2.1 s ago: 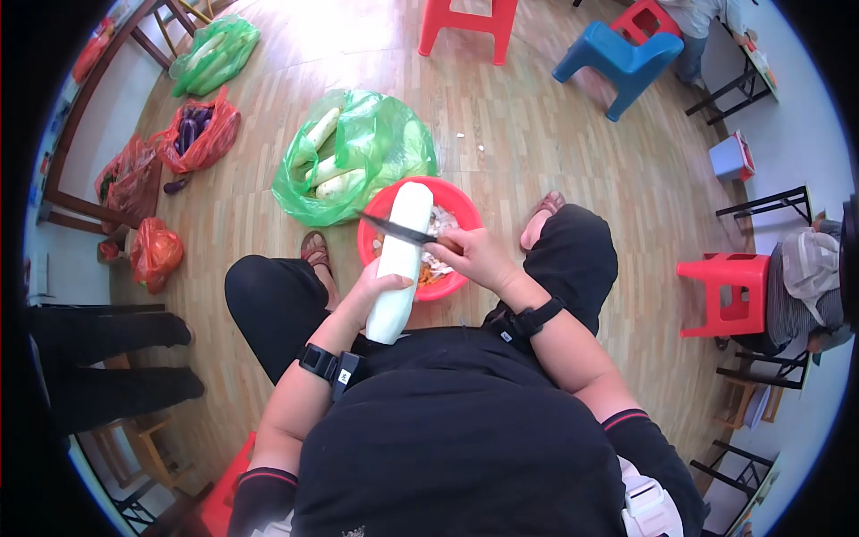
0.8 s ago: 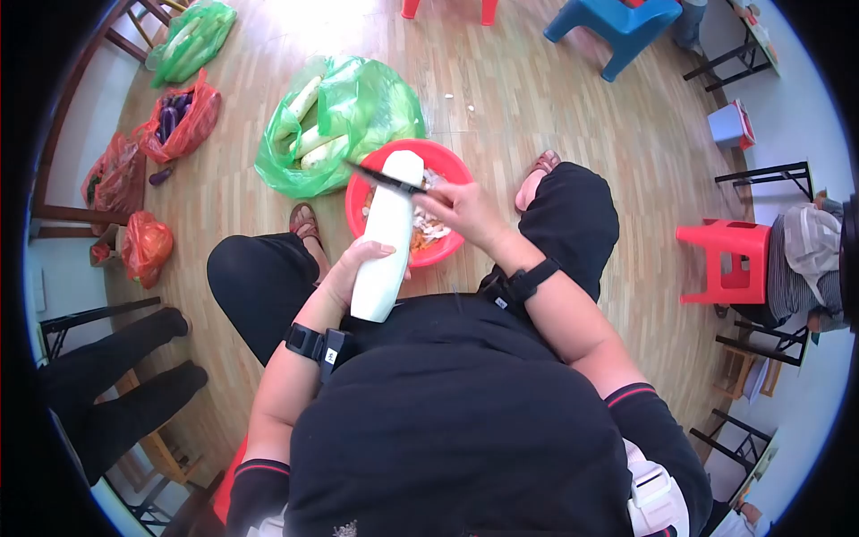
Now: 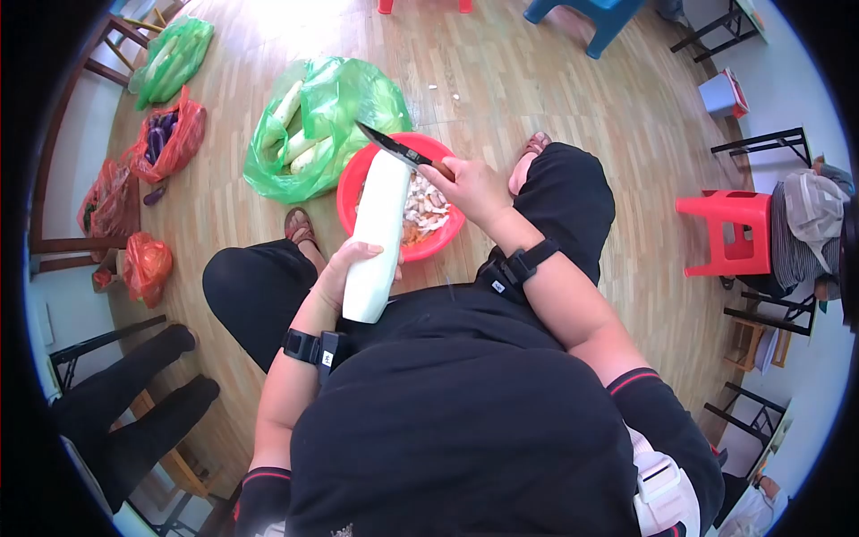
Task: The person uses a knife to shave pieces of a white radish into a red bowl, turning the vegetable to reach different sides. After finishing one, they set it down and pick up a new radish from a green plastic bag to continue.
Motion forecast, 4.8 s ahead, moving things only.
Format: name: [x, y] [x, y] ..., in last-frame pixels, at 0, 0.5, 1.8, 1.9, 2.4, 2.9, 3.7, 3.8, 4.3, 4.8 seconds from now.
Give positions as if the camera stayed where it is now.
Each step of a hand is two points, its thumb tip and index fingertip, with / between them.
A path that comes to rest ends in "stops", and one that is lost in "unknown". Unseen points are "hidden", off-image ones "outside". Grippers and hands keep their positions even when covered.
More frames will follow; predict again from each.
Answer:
black-bladed knife with wooden handle: [407, 153] [410, 152] [422, 149] [410, 153] [419, 150] [425, 152] [376, 203] [375, 208] [387, 174] [387, 175]
left hand: [373, 249]/[398, 242] [374, 249]/[400, 241] [383, 250]/[398, 241] [383, 249]/[396, 240] [385, 251]/[396, 237] [388, 253]/[396, 234] [361, 232]/[388, 229] [360, 232]/[388, 227] [363, 241]/[395, 233] [352, 237]/[391, 229]
right hand: [425, 170]/[441, 175] [426, 169]/[443, 176] [434, 165]/[451, 171] [427, 172]/[444, 180] [433, 168]/[452, 177] [441, 169]/[458, 177] [399, 219]/[424, 220] [398, 222]/[424, 224] [409, 188]/[425, 194] [408, 189]/[429, 193]

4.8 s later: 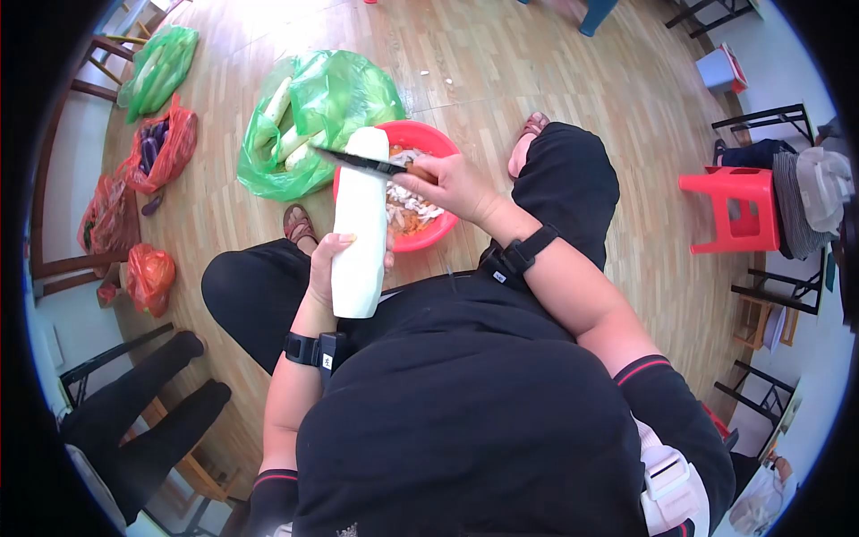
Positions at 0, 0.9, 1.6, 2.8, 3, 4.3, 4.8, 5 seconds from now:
peeled white radish: [361, 223] [365, 228] [366, 225] [373, 228] [372, 226] [382, 222] [380, 210] [384, 205]
black-bladed knife with wooden handle: [378, 166] [387, 146] [400, 139] [402, 146] [378, 177] [374, 130] [379, 122] [387, 119]
left hand: [345, 234]/[385, 222] [345, 241]/[391, 230] [347, 239]/[393, 232] [368, 239]/[395, 234] [368, 239]/[394, 233] [375, 249]/[397, 218] [401, 247]/[389, 197] [406, 240]/[389, 198]
right hand: [400, 179]/[423, 182] [405, 165]/[431, 171] [415, 157]/[435, 164] [418, 167]/[435, 170] [404, 187]/[421, 188] [410, 138]/[395, 157] [402, 144]/[390, 153] [400, 145]/[391, 149]

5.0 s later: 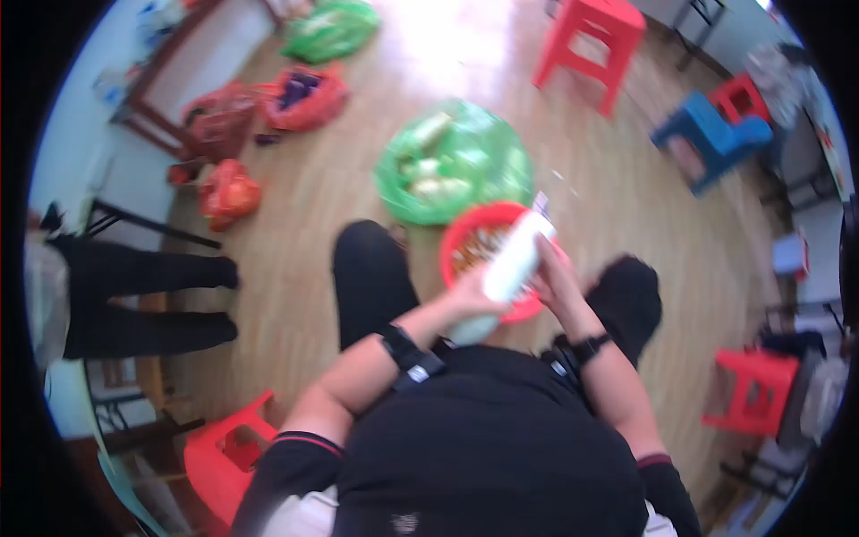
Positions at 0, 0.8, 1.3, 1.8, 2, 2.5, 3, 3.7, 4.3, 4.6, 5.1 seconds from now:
peeled white radish: [506, 275] [466, 265] [475, 271] [475, 273] [476, 274] [484, 281] stops
black-bladed knife with wooden handle: [540, 209] [529, 248] [529, 252] [531, 235] [528, 238] [521, 254] [516, 260] [537, 240] [512, 263] [508, 266] [527, 244]
left hand: [516, 311]/[513, 272] [483, 275]/[477, 265] [490, 283]/[483, 269] [489, 283]/[484, 270] [490, 285]/[484, 273] [495, 293]/[490, 278] [493, 297]/[489, 278] [495, 298]/[490, 280] stops
right hand: [541, 236]/[529, 234] [536, 273]/[544, 243] [539, 279]/[543, 246] [531, 266]/[532, 252] [536, 262]/[535, 262] [528, 268]/[534, 278] [526, 272]/[530, 282] [546, 258]/[552, 275] [522, 277]/[528, 288] [523, 279]/[532, 291] [538, 262]/[543, 277]

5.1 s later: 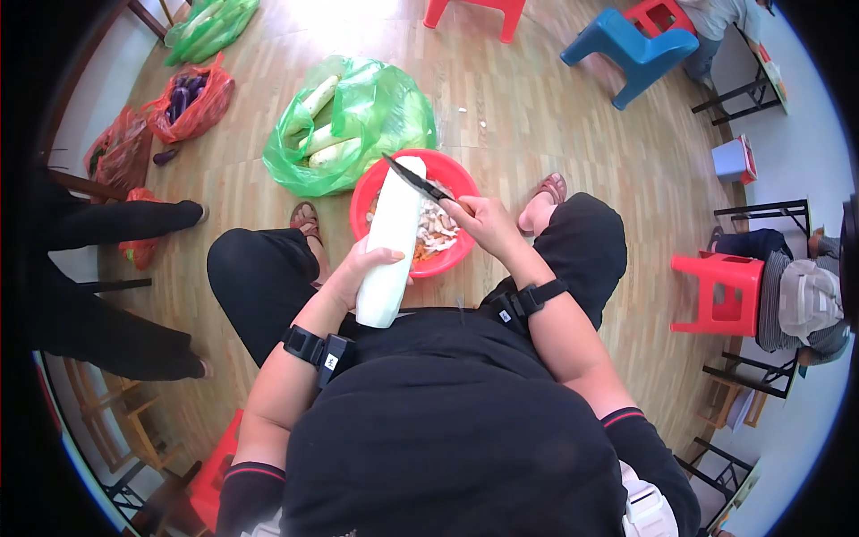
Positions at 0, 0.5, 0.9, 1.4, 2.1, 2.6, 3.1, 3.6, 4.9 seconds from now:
black-bladed knife with wooden handle: [428, 189] [438, 182] [433, 185] [436, 181] [415, 212] [424, 195] [431, 184] [439, 178] [456, 168]
left hand: [398, 252]/[404, 239] [399, 256]/[403, 243] [399, 260]/[406, 247] [389, 250]/[405, 244] [377, 240]/[399, 242] [383, 249]/[408, 247] [391, 258]/[413, 256] stops
right hand: [444, 206]/[456, 220] [453, 197]/[467, 212] [446, 202]/[459, 223] [446, 198]/[455, 224] [430, 227]/[451, 240] [438, 212]/[458, 230] [444, 202]/[461, 221] [449, 195]/[465, 218] [461, 186]/[471, 216]

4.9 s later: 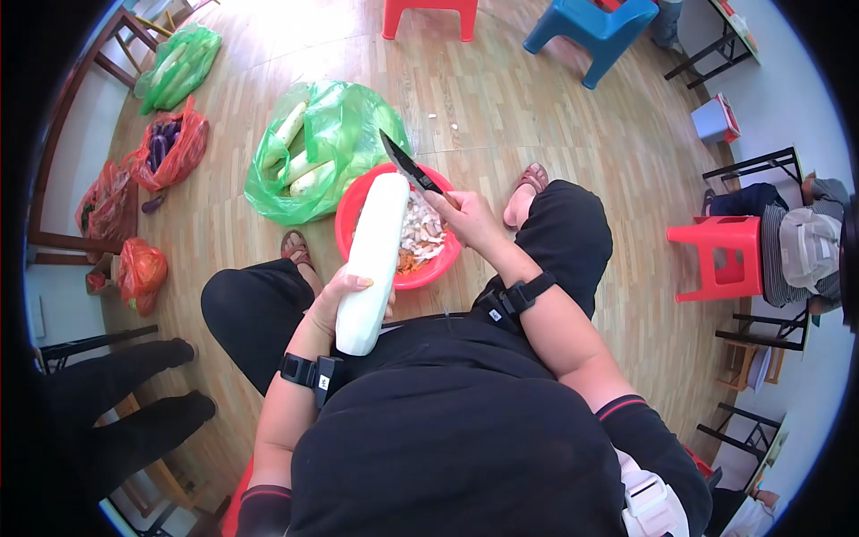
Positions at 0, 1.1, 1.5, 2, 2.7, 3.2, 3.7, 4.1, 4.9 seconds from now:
black-bladed knife with wooden handle: [420, 177] [381, 232] [403, 199] [375, 245] [397, 211] [422, 190] [425, 185] [433, 178] [389, 211]
left hand: [365, 280]/[392, 273] [361, 259]/[381, 263] [367, 269]/[387, 267] [376, 271]/[384, 265] [380, 274]/[383, 264] [379, 280]/[387, 267] [365, 282]/[395, 266] [382, 278]/[386, 247] [378, 268]/[374, 250]
right hand: [427, 194]/[443, 222] [398, 246]/[432, 259] [411, 221]/[434, 235] [394, 256]/[424, 263] [416, 225]/[436, 239] [430, 207]/[450, 221] [426, 186]/[403, 205] [415, 190]/[407, 198] [405, 222]/[411, 238]

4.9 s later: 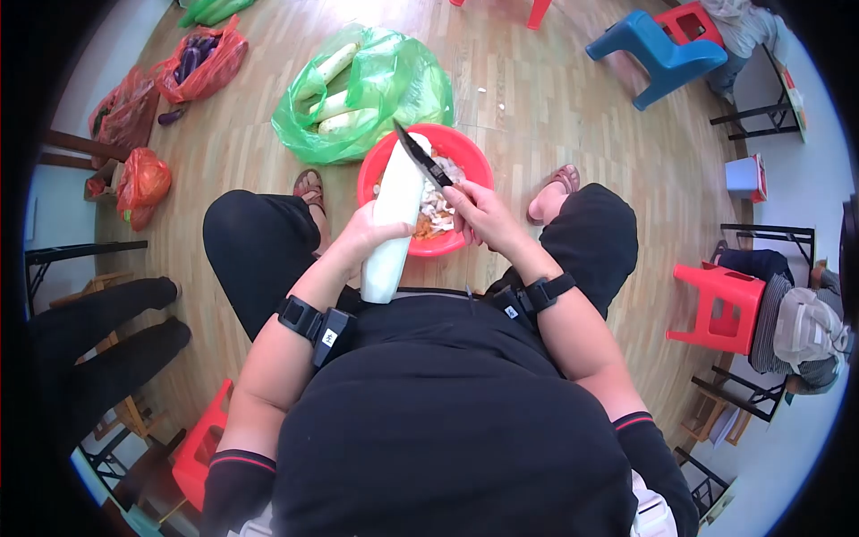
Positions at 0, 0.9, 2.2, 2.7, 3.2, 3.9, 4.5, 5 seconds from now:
black-bladed knife with wooden handle: [435, 172] [418, 199] [451, 156] [437, 176] [461, 162] [460, 164] [457, 155] [433, 175]
left hand: [410, 229]/[406, 208] [412, 229]/[408, 214] [413, 235]/[402, 212] [412, 236]/[402, 216] [411, 242]/[395, 215] [411, 246]/[389, 214] [413, 237]/[415, 219] [406, 233]/[416, 224]
right hand: [450, 187]/[449, 205] [440, 210]/[450, 218] [462, 179]/[464, 196] [451, 193]/[459, 211] [468, 178]/[477, 192] [467, 183]/[474, 193] [468, 178]/[475, 191] [450, 203]/[458, 205]

